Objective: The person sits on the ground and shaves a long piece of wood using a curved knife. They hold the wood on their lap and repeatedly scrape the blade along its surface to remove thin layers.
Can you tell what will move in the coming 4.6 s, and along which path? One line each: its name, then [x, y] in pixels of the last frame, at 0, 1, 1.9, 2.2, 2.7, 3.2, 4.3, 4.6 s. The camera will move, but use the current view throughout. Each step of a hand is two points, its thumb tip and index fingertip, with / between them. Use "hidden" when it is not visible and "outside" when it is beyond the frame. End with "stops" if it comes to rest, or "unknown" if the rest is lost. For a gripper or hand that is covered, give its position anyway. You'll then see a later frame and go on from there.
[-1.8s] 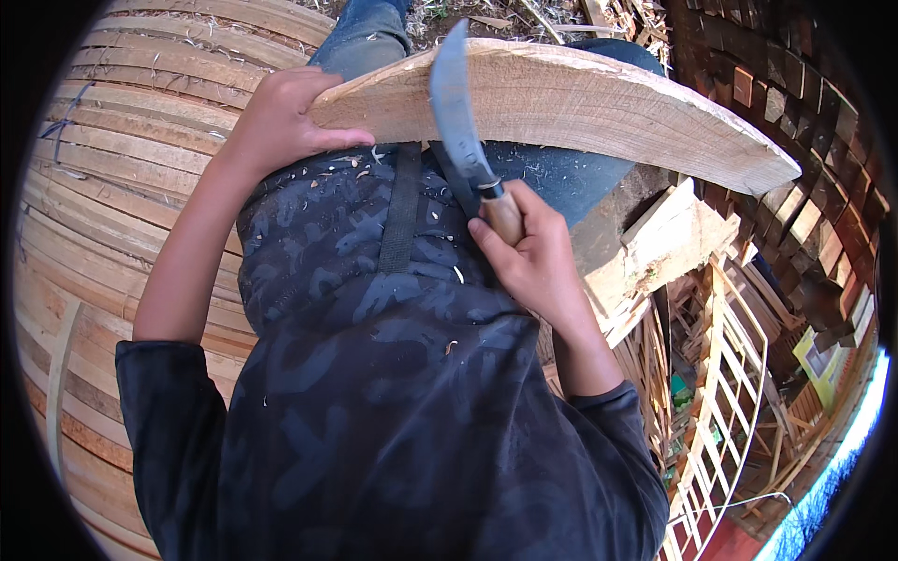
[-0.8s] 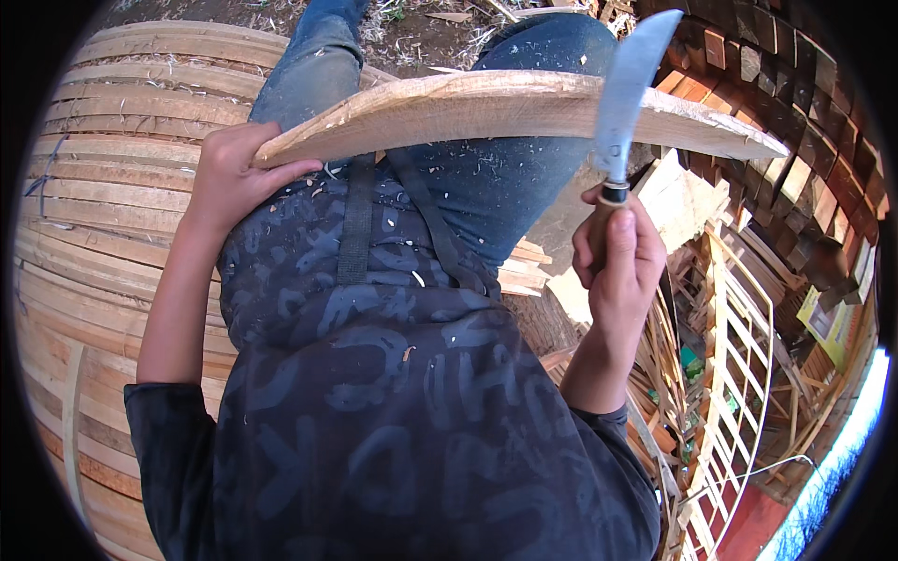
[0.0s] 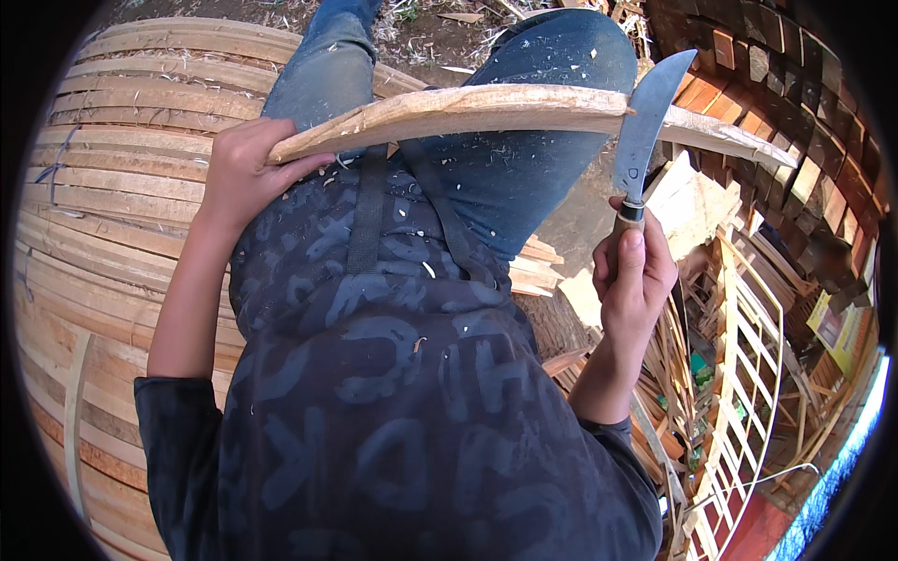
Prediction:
curved knife with wooden handle: [633, 171] [690, 180] [639, 163] [575, 165] [703, 170] [676, 161] [699, 158] [654, 135]
right hand: [640, 228]/[625, 194] [631, 232]/[610, 197] [637, 230]/[628, 191] [613, 226]/[601, 188] [619, 210]/[607, 169] [626, 210]/[603, 172] [643, 206]/[623, 168] [660, 194]/[634, 156]

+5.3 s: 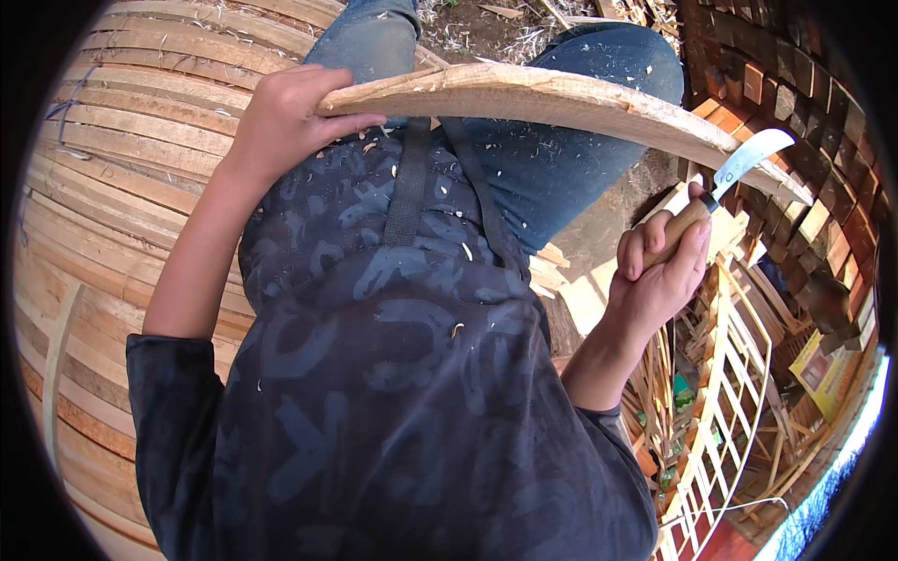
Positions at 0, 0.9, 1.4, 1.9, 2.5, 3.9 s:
long curved wooden plank: [564, 100] [570, 106] [568, 95] [566, 90] [588, 94] [587, 91]
curved knife with wooden handle: [720, 187] [722, 188] [708, 164] [576, 157] [790, 243] [787, 225]
left hand: [376, 117]/[343, 95] [376, 120]/[341, 95] [377, 117]/[348, 84] [371, 114]/[351, 76] [361, 118]/[342, 81] [331, 110]/[319, 66]
right hand: [683, 219]/[663, 177] [678, 217]/[651, 182] [647, 201]/[628, 166] [583, 231]/[580, 188] [767, 252]/[760, 219] [757, 250]/[747, 218]

